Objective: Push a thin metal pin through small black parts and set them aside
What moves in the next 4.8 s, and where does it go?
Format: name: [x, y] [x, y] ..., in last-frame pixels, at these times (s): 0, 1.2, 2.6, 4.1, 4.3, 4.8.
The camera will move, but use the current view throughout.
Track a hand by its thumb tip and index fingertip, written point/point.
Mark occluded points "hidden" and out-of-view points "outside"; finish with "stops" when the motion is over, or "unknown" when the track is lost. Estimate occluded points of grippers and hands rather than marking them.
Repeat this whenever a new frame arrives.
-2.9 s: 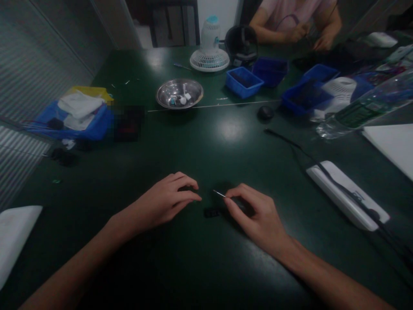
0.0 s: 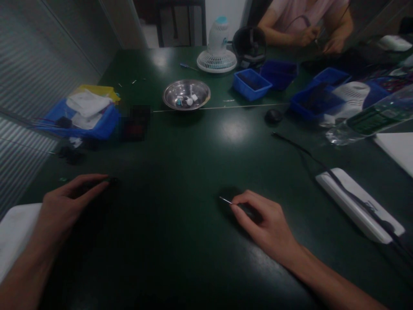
thin metal pin: [226, 201] [227, 200] [226, 202] [217, 225] [218, 226] [215, 224]
small black plastic part: [108, 182] [108, 184] [109, 186] [186, 238] [185, 238] [184, 249]
left hand: [108, 184]/[104, 178] [105, 188]/[102, 181] [101, 195]/[112, 181] [181, 242]/[193, 223] [183, 246]/[188, 228] [181, 254]/[188, 244]
right hand: [235, 207]/[231, 210] [235, 207]/[232, 210] [234, 209]/[230, 209] [224, 236]/[223, 225] stops

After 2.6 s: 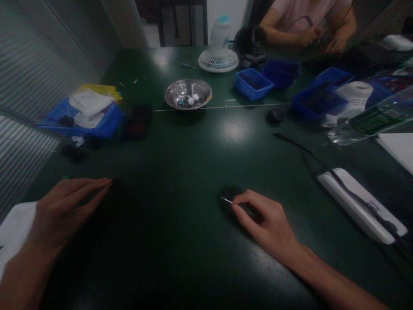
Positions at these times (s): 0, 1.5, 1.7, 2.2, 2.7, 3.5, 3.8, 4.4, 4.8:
thin metal pin: [227, 201] [218, 224] [220, 225] [216, 223] [218, 226] [206, 239] [203, 241] [200, 250] [205, 245]
small black plastic part: [111, 184] [186, 246] [185, 245] [184, 259] [184, 263] [185, 266] [185, 267] [187, 273] [187, 275]
left hand: [103, 193]/[113, 179] [182, 240]/[194, 222] [184, 244]/[189, 227] [183, 253]/[189, 243] [182, 253]/[189, 240] [184, 254]/[192, 238] [183, 252]/[191, 237] [184, 256]/[193, 239] [185, 258]/[193, 240]
right hand: [235, 208]/[232, 208] [225, 235]/[224, 224] [225, 235]/[225, 224] [225, 234]/[225, 224] [225, 237]/[224, 225] [223, 250]/[214, 237] [221, 254]/[211, 240] [216, 262]/[203, 249] [223, 255]/[212, 245]

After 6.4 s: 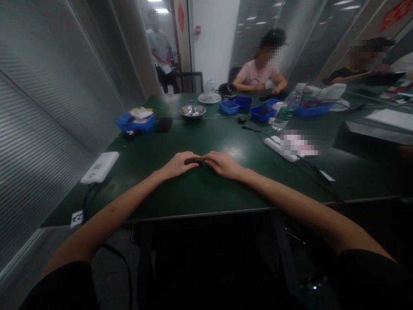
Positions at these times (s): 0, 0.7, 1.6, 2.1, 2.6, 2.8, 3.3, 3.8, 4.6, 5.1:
thin metal pin: [201, 159] [220, 145] stops
small black plastic part: [199, 162] [197, 160] [143, 146] stops
tiny green chip: hidden [202, 156] [202, 156] [202, 156] [194, 157] [186, 151] [136, 135] [138, 141] hidden hidden
left hand: [198, 166]/[202, 160] [195, 162]/[198, 160] [145, 147]/[144, 146] [172, 149]/[174, 140] [185, 160]/[196, 159] [180, 155]/[187, 153] [134, 137]/[136, 134] [139, 142]/[137, 140] [141, 146]/[141, 143] [141, 146]/[140, 143]
right hand: [207, 163]/[201, 161] [224, 145]/[221, 144] stops

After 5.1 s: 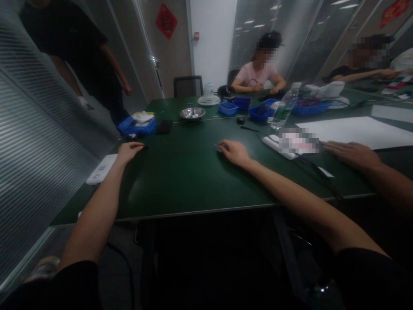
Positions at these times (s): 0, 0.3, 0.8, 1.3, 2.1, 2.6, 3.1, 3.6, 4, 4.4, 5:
thin metal pin: [217, 145] [216, 145] [217, 146] [217, 146] [208, 152] [207, 156] [204, 156] [203, 157] [206, 154] [208, 151] [212, 148]
small black plastic part: [145, 147] [145, 147] [143, 147] [143, 148] [199, 153] [201, 156] [199, 156] [201, 158] [201, 159] [202, 161] [202, 157]
left hand: [142, 148]/[142, 146] [143, 147]/[142, 144] [145, 147]/[147, 147] [145, 147]/[147, 146] [199, 155]/[199, 155] [199, 156]/[203, 153] [197, 156]/[201, 155] [199, 159]/[202, 157] [200, 160]/[202, 159] [202, 163]/[204, 158] [201, 159]/[203, 153]
right hand: [221, 148]/[219, 147] [221, 147]/[219, 146] [221, 148]/[219, 146] [221, 148]/[219, 147] [213, 157]/[210, 153] [212, 159]/[209, 156] [210, 161]/[205, 158] [207, 163]/[204, 159] [207, 162]/[205, 159] [206, 163]/[204, 160] [215, 151]/[216, 149]

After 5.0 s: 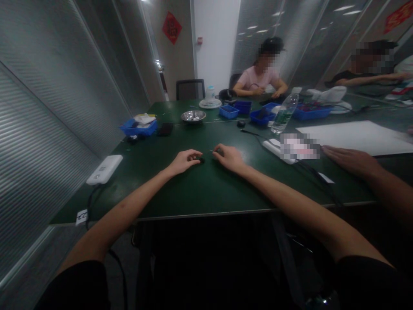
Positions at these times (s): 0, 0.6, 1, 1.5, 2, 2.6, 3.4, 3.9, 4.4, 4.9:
thin metal pin: [212, 151] [220, 148] [221, 148] [220, 149] [219, 149] [219, 148] [219, 149] [207, 160] [207, 162] [205, 163]
small black plastic part: [201, 160] [195, 161] [149, 148] [144, 148] [144, 148] [145, 148] [144, 148] [201, 160] [201, 162] [199, 163]
left hand: [200, 162]/[202, 156] [191, 161]/[196, 158] [150, 150]/[153, 147] [137, 151]/[136, 151] unknown
right hand: [214, 154]/[215, 152] [222, 150]/[224, 149] [222, 151]/[224, 149] [221, 152]/[223, 150] [221, 152]/[222, 150] [220, 152]/[222, 150] [220, 152]/[221, 150] [212, 163]/[210, 161] [212, 165]/[211, 164] [210, 166]/[208, 164]

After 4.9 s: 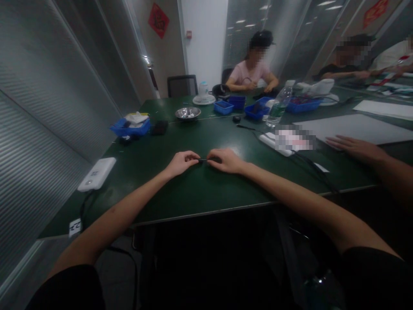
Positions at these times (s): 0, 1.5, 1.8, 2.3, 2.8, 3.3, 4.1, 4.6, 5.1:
thin metal pin: [204, 160] [209, 150] [210, 151] [210, 150] [211, 151] [210, 151] [203, 158] [202, 161] [203, 156]
small black plastic part: [198, 161] [195, 158] [143, 147] [135, 149] [136, 149] [138, 150] [184, 153] [198, 160] [198, 160]
left hand: [199, 162]/[200, 160] [193, 161]/[196, 157] [147, 148]/[148, 145] [133, 149]/[136, 146] [135, 148]/[136, 145] [140, 147]/[138, 147] [180, 156]/[183, 152] [194, 162]/[200, 159] [196, 164]/[202, 155]
right hand: [210, 163]/[207, 161] [213, 153]/[214, 152] [213, 153]/[213, 152] [213, 153]/[214, 152] [213, 153]/[214, 152] [213, 153]/[214, 152] [209, 161]/[208, 159] [207, 164]/[205, 161] [207, 160]/[205, 157]

